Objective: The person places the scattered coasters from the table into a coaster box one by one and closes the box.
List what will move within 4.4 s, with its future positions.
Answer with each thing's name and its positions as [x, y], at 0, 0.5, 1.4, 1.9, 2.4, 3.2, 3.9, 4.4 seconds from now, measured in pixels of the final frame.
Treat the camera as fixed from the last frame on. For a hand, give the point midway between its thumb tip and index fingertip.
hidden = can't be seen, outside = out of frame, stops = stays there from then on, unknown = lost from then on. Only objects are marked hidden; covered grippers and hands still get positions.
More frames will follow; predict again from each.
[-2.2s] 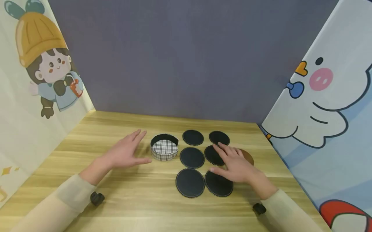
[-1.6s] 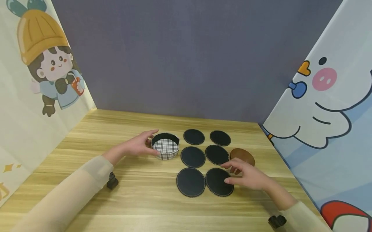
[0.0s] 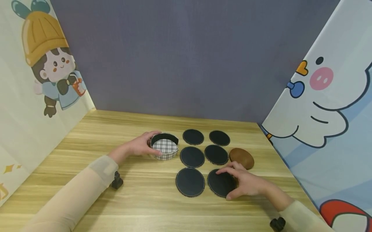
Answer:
round black coaster: [222, 183] [222, 183] [221, 175] [211, 164] [198, 150] [181, 144] [168, 142] [166, 142]
right hand: [224, 187] [224, 188] [221, 179] [211, 167] [198, 152] [180, 145] [168, 143] [166, 144]

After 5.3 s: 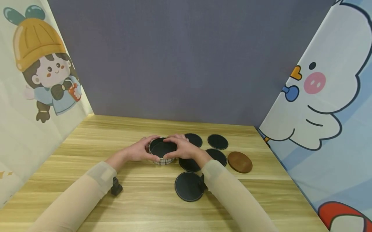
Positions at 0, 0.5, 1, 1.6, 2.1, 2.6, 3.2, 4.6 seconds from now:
round black coaster: [189, 186] [189, 186] [189, 186] [189, 186] [189, 187] [187, 189] [179, 193] [169, 193]
right hand: [164, 149] [171, 149] [183, 160] [202, 181] [202, 185] [200, 190] [192, 196] [169, 199]

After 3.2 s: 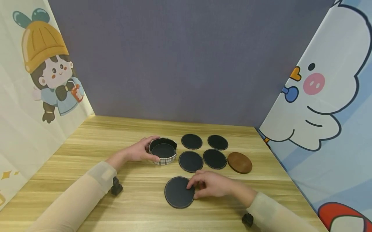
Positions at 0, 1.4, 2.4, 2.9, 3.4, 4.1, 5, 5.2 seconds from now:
round black coaster: [180, 192] [169, 192] [170, 193] [173, 186] [179, 174] [187, 158] [173, 149] [170, 148]
right hand: [192, 196] [170, 198] [168, 200] [173, 193] [178, 179] [185, 162] [172, 151] [169, 151]

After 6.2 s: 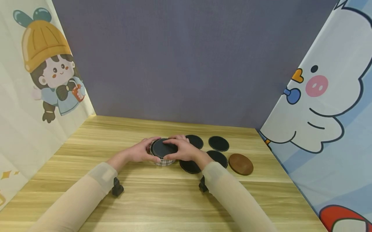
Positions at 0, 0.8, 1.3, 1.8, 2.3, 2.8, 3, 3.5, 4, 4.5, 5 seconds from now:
round black coaster: [191, 166] [191, 166] [191, 166] [191, 166] [191, 166] [195, 163] [195, 164] [194, 170] [190, 181] [188, 182] [186, 184]
right hand: [164, 150] [164, 151] [165, 152] [176, 153] [190, 162] [194, 169] [194, 171] [193, 178] [190, 191] [189, 194] [188, 194]

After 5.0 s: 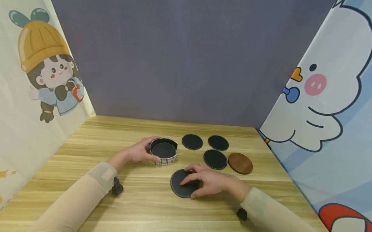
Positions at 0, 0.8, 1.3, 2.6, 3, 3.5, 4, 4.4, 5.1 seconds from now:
round black coaster: [184, 183] [184, 185] [184, 184] [187, 159] [184, 153] [176, 148] [169, 148] [166, 147] [164, 147]
right hand: [187, 193] [185, 194] [184, 191] [185, 161] [182, 155] [175, 149] [168, 148] [165, 148] [164, 149]

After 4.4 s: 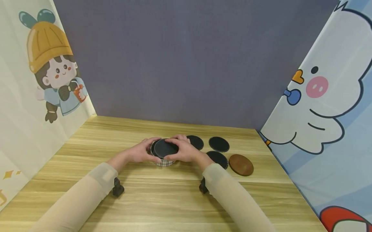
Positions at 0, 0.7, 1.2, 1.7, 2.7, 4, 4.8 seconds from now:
round black coaster: [217, 160] [217, 160] [217, 160] [217, 160] [217, 160] [218, 160] [205, 172]
right hand: [165, 149] [164, 150] [165, 150] [166, 151] [185, 155] [218, 167] [202, 181]

